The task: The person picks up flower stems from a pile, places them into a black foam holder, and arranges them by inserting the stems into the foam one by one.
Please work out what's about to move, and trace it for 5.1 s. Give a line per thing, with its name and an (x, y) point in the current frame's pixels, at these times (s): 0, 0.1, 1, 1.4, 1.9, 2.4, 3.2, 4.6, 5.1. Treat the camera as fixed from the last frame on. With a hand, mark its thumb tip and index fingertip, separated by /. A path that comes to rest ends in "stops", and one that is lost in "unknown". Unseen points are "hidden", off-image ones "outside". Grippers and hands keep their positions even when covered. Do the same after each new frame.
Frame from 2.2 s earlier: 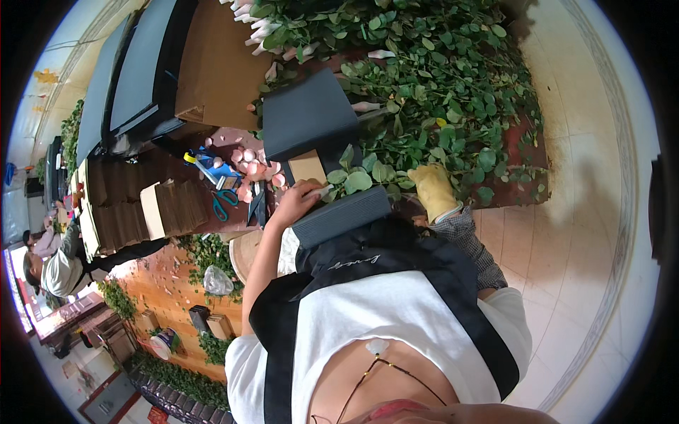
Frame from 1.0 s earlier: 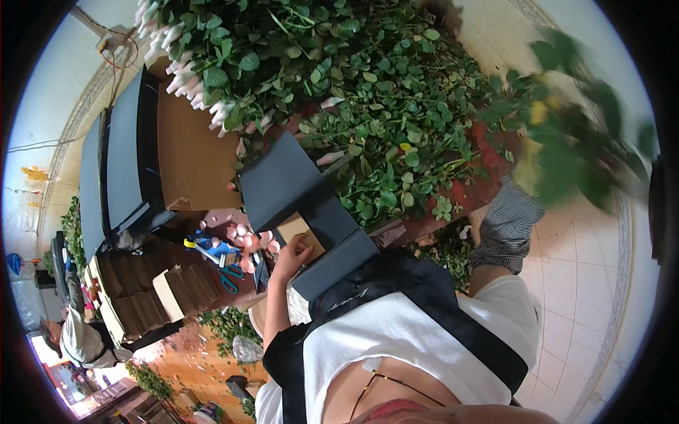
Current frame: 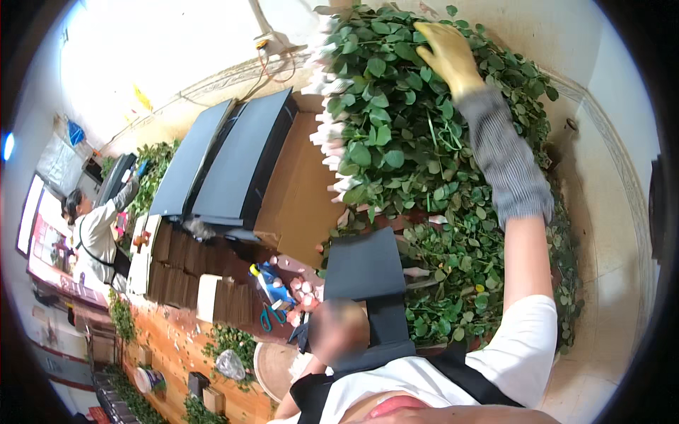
leafy pink rose stem: hidden (396, 41) (390, 254) (449, 250) (395, 328) (389, 327) (391, 328) (392, 334) (392, 334)
leafy pink rose stem: hidden hidden hidden hidden hidden hidden hidden (421, 57) (429, 75)
left hand: (352, 328)/(348, 315) (357, 323)/(351, 310) (351, 324)/(354, 318) (356, 323)/(353, 315) (358, 331)/(359, 320) (347, 335)/(349, 326) (354, 336)/(352, 326) stops
right hand: (420, 41)/(418, 19) (426, 50)/(422, 31) (433, 209)/(414, 200) (483, 246)/(478, 235) (441, 329)/(437, 323) (422, 317)/(415, 306) (427, 325)/(423, 317) (472, 65)/(468, 57) (514, 111)/(504, 90)

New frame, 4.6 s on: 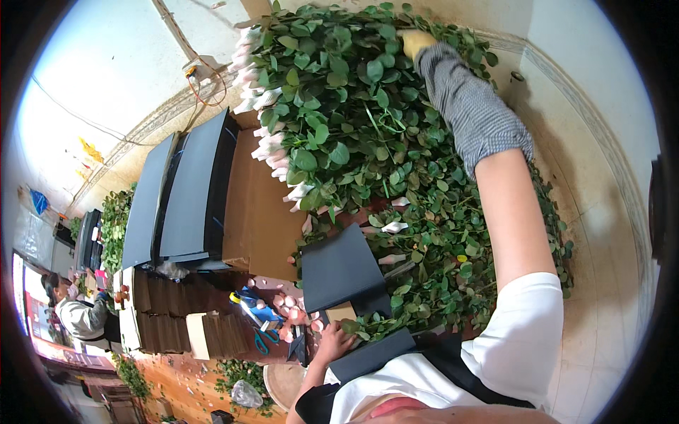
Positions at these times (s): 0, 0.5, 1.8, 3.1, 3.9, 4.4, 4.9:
leafy pink rose stem: (355, 42) (365, 59) (445, 209) (391, 312) (392, 313) (392, 313) hidden
leafy pink rose stem: hidden hidden hidden hidden (343, 140) (358, 291) (383, 305)
left hand: (355, 337)/(351, 327) (357, 333)/(351, 326) (350, 333)/(346, 326) (349, 334)/(347, 323) (350, 336)/(345, 323) (347, 334)/(342, 318) (347, 330)/(338, 313)
right hand: (409, 40)/(404, 33) (460, 76)/(445, 58) (461, 196)/(459, 193) (412, 305)/(407, 297) (364, 138)/(359, 133) (393, 271)/(393, 273) (417, 298)/(414, 294)

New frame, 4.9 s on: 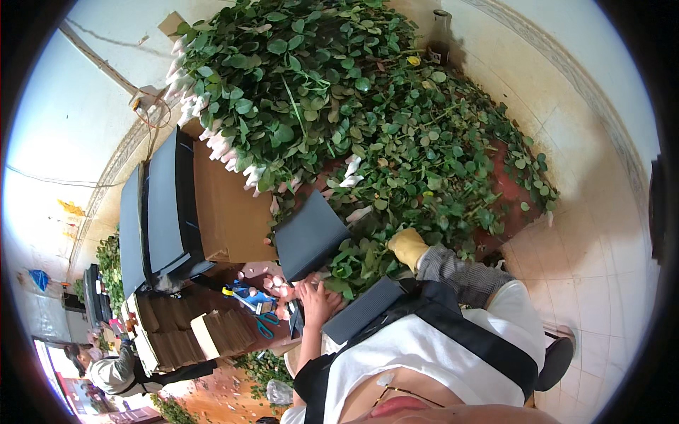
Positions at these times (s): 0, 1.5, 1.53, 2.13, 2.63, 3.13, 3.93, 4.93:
leafy rose stem: hidden hidden hidden (298, 46) (298, 42) (285, 78) hidden hidden
leafy pink rose stem: hidden hidden hidden hidden hidden hidden (373, 193) (375, 252)
white mesh bud sleeve: hidden hidden hidden hidden hidden hidden (317, 235) (322, 278)
right hand: (395, 247)/(393, 244) (335, 53)/(330, 34) (333, 42)/(327, 24) (368, 31)/(367, 28) (458, 16)/(451, 7) (333, 94)/(327, 72) (426, 168)/(410, 159) (414, 238)/(399, 221)

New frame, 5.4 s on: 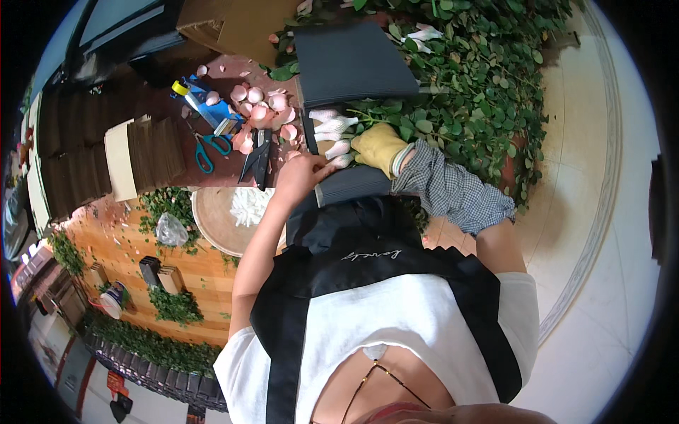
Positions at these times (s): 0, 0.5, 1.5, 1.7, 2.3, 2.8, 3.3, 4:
white mesh bud sleeve: (337, 149) (337, 149) (293, 138) (291, 136) hidden hidden hidden hidden
white mesh bud sleeve: (323, 114) (323, 114) (323, 114) (323, 114) (329, 114) (294, 142) hidden hidden
white mesh bud sleeve: (336, 125) (336, 125) (336, 125) (336, 125) (336, 125) (336, 125) (276, 139) hidden
left hand: (330, 166)/(321, 164) (321, 153)/(312, 154) (282, 141)/(286, 145) (298, 131)/(291, 131) (323, 122)/(316, 124) (281, 141)/(279, 142) (283, 151)/(278, 153) (322, 139)/(319, 137)
right hand: (360, 158)/(363, 150) (357, 150)/(361, 141) (355, 130)/(361, 126) (359, 132)/(364, 124) (357, 127)/(368, 126) (362, 119)/(370, 117) (360, 117)/(368, 113) (363, 125)/(365, 111)

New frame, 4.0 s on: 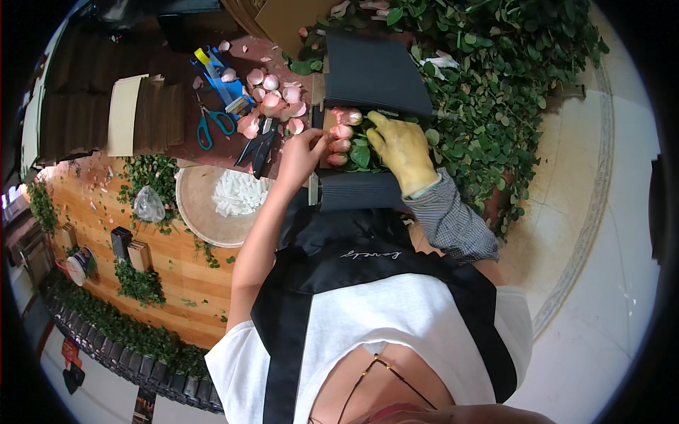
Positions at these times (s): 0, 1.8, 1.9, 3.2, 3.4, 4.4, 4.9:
left hand: (327, 139)/(324, 136) (366, 149)/(368, 134) (367, 150)/(370, 136) (318, 156)/(319, 152) (324, 156)/(321, 148) (311, 148)/(303, 148) (324, 143)/(319, 141)
right hand: (371, 133)/(375, 120) (379, 142)/(381, 135) (379, 142)/(382, 135) (350, 153)/(355, 151) (348, 157)/(356, 153) stops

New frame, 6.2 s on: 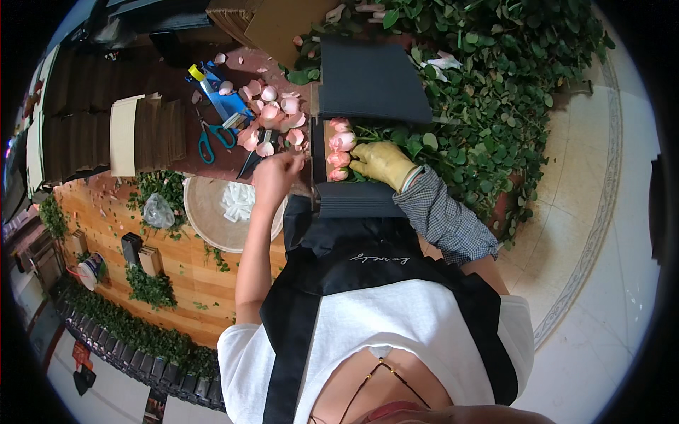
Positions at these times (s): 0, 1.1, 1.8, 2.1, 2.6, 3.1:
left hand: (307, 162)/(297, 166) (338, 161)/(326, 151) (342, 158)/(333, 144) (336, 154)/(328, 143) (315, 153)/(318, 142) (339, 144)/(327, 129)
right hand: (353, 164)/(356, 156) (353, 163)/(358, 157) (360, 156)/(368, 146) (362, 147)/(362, 138) (360, 147)/(356, 135) (370, 152)/(361, 134)

